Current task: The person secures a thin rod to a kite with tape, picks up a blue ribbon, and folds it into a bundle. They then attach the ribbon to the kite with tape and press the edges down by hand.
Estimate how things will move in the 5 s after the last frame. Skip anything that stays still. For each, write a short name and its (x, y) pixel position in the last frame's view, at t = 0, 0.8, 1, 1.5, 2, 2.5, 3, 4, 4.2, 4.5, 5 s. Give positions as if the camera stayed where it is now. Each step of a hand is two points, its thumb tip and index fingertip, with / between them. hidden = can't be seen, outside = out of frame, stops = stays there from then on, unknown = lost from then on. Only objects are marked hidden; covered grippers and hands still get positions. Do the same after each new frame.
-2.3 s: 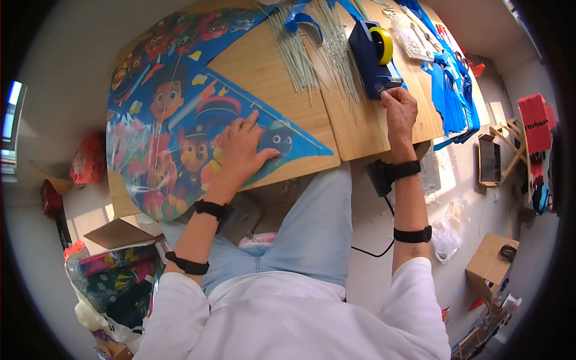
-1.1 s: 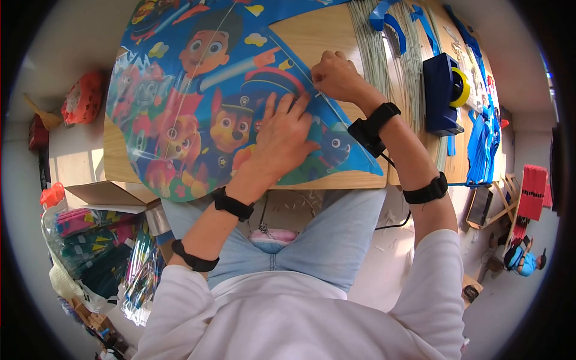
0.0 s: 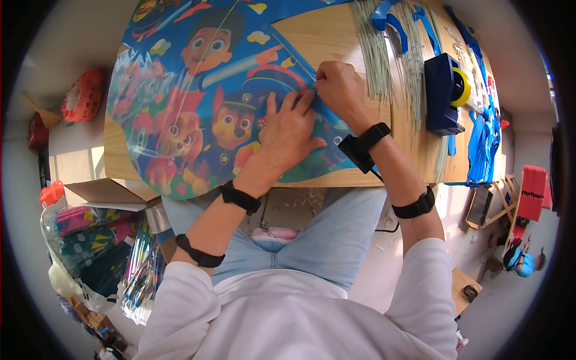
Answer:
blue cartoon-print kite: (208, 85) (208, 85) (208, 85) (208, 85) (208, 85) (204, 87) (191, 82) (210, 74) (225, 67) (230, 56) (229, 52)
left hand: (319, 142)/(307, 119) (319, 142)/(308, 117) (319, 141)/(308, 116) (319, 142)/(308, 117) (316, 143)/(307, 118) (280, 163)/(276, 144) (183, 171)/(155, 151) (281, 127)/(285, 86) (240, 154)/(236, 106) (254, 107)/(235, 66) (170, 72)/(155, 55)
right hand: (324, 83)/(322, 80) (323, 78)/(326, 75) (326, 78)/(330, 76) (326, 82)/(326, 81) (321, 86)/(323, 84) (314, 86)/(324, 83) (329, 110)/(343, 101) (228, 26)/(208, 7) (288, 118)/(287, 87) (287, 157)/(287, 123) (403, 78)/(403, 78)

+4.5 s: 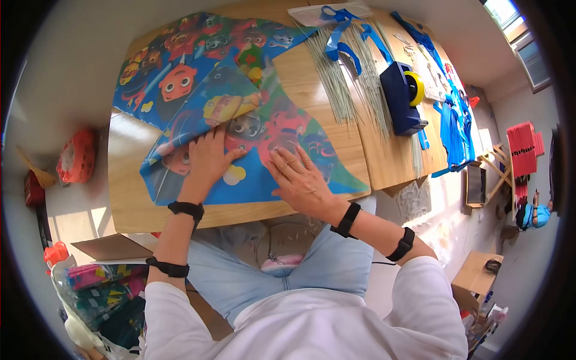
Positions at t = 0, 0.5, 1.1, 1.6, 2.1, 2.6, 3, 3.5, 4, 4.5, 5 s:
blue cartoon-print kite: (216, 112) (212, 107) (215, 109) (210, 116) (204, 132) stops
thin rod with white connector: hidden hidden hidden (384, 111) (268, 179) (251, 181) (255, 185) (266, 184) (261, 182) (256, 168) (261, 186)
left hand: (243, 153)/(221, 121) (165, 132)/(150, 117) (230, 187)/(216, 158) (201, 177)/(191, 147) (202, 188)/(191, 172) (237, 195)/(236, 189) (244, 187)/(245, 183) (246, 184)/(248, 182) (242, 184)/(242, 182) (242, 178)/(245, 174) (244, 191)/(247, 189)
right hand: (278, 189)/(272, 160) (362, 97)/(363, 96) (362, 93)/(362, 94) (386, 130)/(384, 130) (338, 187)/(332, 187) (303, 182)/(299, 182) (304, 182)/(302, 182) (347, 169)/(346, 167) (348, 175)/(349, 173) stops

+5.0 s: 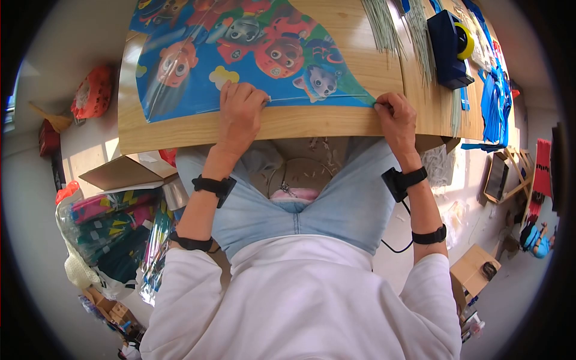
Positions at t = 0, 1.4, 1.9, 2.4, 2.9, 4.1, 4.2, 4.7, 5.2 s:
left hand: (261, 103)/(265, 100) (265, 100)/(266, 98) (263, 99)/(264, 97) (265, 98)/(264, 97) (266, 98)/(263, 99) (273, 99)/(273, 98) stops
right hand: (380, 107)/(381, 103) (375, 100)/(379, 99) (376, 99)/(379, 98) (368, 98)/(372, 96) stops

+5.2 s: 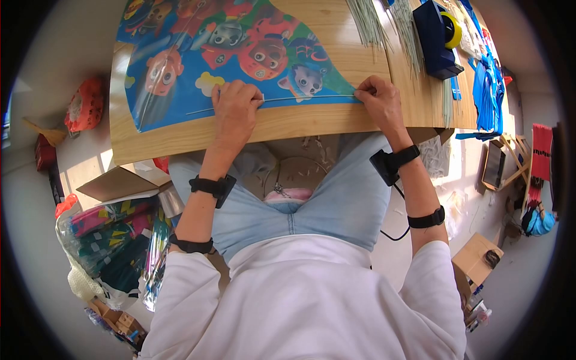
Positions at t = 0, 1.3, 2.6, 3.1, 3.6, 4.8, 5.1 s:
thin white rod: hidden hidden (372, 80) (388, 85) (373, 135) (453, 159) (453, 177)
left hand: (258, 101)/(257, 98) (298, 131)/(299, 129) (387, 110)/(384, 112) (394, 108)/(391, 115) (370, 122)/(369, 127) (455, 136)/(455, 139) (459, 152)/(458, 156)
right hand: (359, 93)/(362, 91) (414, 48)/(414, 47) (410, 162)/(416, 165) (404, 178)/(407, 176) (460, 88)/(459, 84) (449, 252)/(447, 252) (444, 250)/(442, 251)

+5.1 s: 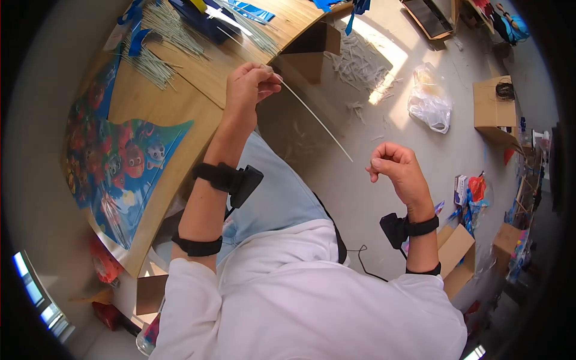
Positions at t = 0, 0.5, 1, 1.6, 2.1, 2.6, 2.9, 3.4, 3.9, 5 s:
thin white rod: (292, 92) (294, 88) (199, 75) hidden hidden hidden hidden hidden hidden hidden
long strip of clear tape: hidden hidden (295, 89) (295, 87) (293, 87) (294, 95) (259, 101) (151, 216) (133, 251) (136, 201)
left hand: (268, 69)/(270, 73) (276, 72)/(278, 75) (183, 60)/(186, 62) (210, 29)/(212, 32) (220, 18)/(221, 22) (231, 32)/(231, 35) (166, 51)/(167, 44) (84, 250)/(85, 247) (113, 286)/(109, 285) (116, 247)/(114, 246)
right hand: (375, 160)/(376, 162) (371, 165)/(371, 164) (362, 159)/(363, 156) (358, 153)/(358, 149) (353, 154)/(354, 151) (355, 164)/(355, 161) (346, 161)/(346, 157) (264, 161)/(265, 159) (185, 176)/(179, 174) (165, 133)/(166, 133)

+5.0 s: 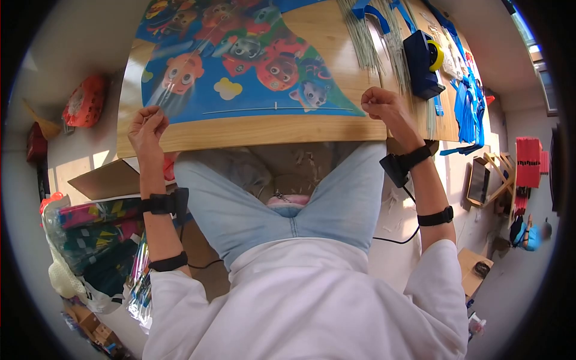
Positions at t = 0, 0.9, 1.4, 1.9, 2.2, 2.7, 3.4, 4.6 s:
left hand: (159, 112)/(157, 108) (176, 111)/(169, 104) (178, 111)/(171, 105) (177, 111)/(171, 105) (179, 112)/(173, 105) (179, 113)/(171, 107) (181, 113)/(172, 108) (179, 116)/(171, 112)

